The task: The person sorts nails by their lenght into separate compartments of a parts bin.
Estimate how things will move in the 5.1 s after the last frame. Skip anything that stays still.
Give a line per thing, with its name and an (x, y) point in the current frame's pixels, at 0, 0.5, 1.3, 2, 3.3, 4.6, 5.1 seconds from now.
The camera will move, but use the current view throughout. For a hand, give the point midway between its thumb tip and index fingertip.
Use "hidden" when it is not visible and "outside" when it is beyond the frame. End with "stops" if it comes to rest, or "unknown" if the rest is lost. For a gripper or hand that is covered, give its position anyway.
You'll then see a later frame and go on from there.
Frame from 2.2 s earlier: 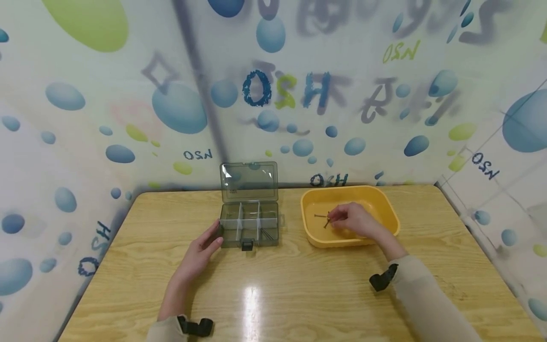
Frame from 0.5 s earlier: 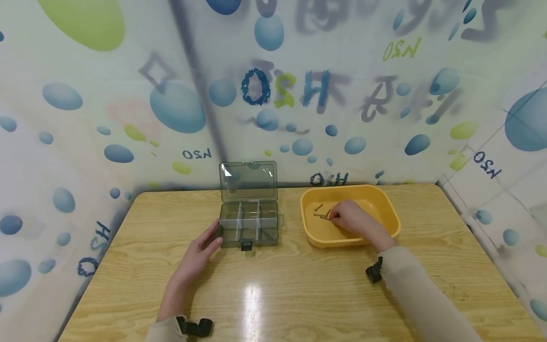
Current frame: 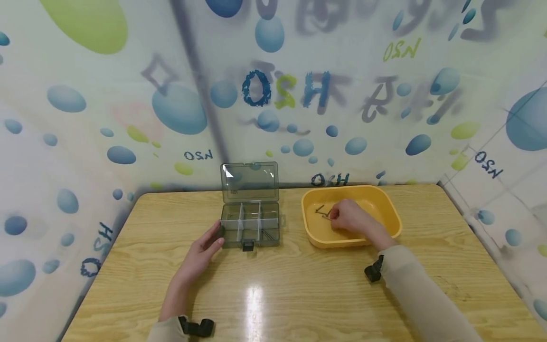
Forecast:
dark metal nail: (327, 217) (327, 214) (317, 208) (290, 213) (274, 224) (268, 234) (268, 234)
right hand: (327, 222) (328, 216) (320, 214) (291, 218) (274, 226) (331, 203) (341, 203)

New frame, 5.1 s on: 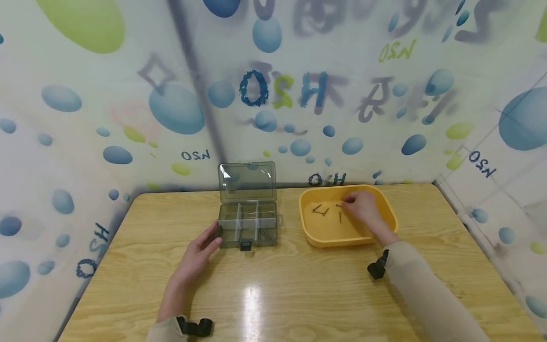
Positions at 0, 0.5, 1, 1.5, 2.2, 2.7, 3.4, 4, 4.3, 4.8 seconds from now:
dark metal nail: (339, 205) (339, 206) (339, 206) (339, 206) (339, 204) (337, 202) (309, 206) (280, 211) (271, 214) (254, 219)
right hand: (338, 203) (337, 204) (338, 207) (337, 209) (337, 209) (334, 206) (306, 210) (280, 217) (270, 219) (254, 223)

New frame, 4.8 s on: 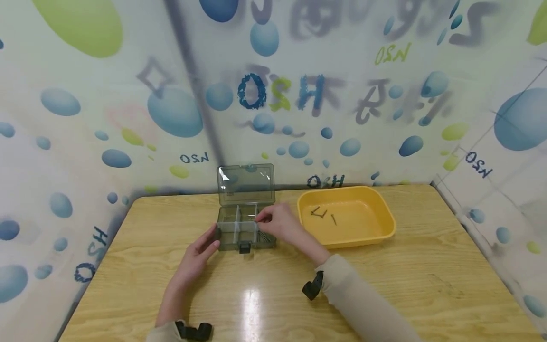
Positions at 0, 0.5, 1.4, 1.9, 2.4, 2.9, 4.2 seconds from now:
dark metal nail: (253, 221) (245, 222) (245, 235) stops
right hand: (253, 224) (243, 223) (271, 218) (302, 213) (321, 208) (329, 214) (329, 220)

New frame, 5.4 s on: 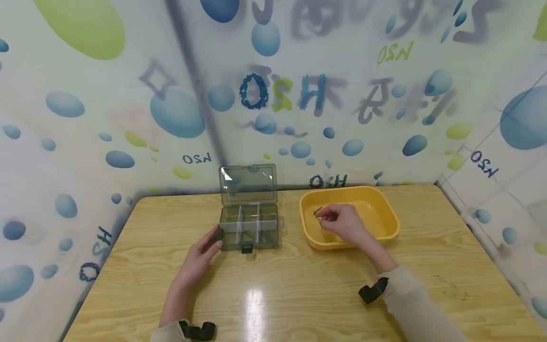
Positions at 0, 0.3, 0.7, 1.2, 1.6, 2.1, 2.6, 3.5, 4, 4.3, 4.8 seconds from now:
dark metal nail: (317, 218) (308, 218) (292, 220) (273, 219) (255, 220) (243, 220) hidden hidden hidden hidden hidden
right hand: (314, 220) (305, 222) (289, 224) (271, 223) (255, 224) (243, 223) (249, 222) (289, 212) (314, 208) (318, 205) (324, 210)

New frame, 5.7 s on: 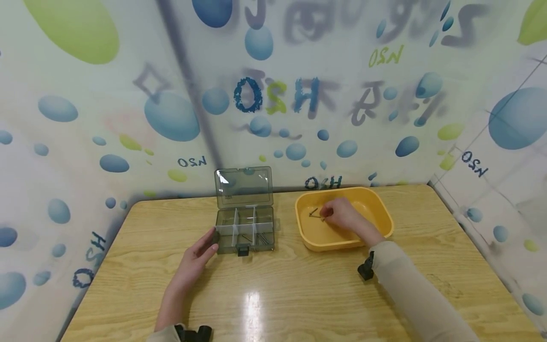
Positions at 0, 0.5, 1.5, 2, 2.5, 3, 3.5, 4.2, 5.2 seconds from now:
dark metal nail: (323, 218) (323, 219) (312, 216) (300, 216) (276, 222) (249, 226) (238, 228) hidden hidden
right hand: (318, 218) (318, 221) (311, 218) (298, 217) (274, 224) (248, 229) (238, 231) (250, 224) (308, 208)

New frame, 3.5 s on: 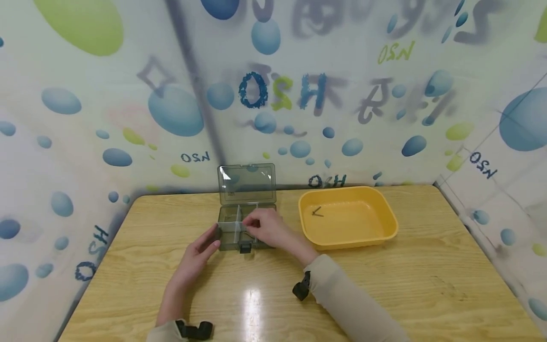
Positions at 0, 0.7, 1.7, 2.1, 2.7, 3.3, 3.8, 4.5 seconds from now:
right hand: (240, 228) (253, 221) (312, 207) (312, 208) (314, 209) (315, 212) stops

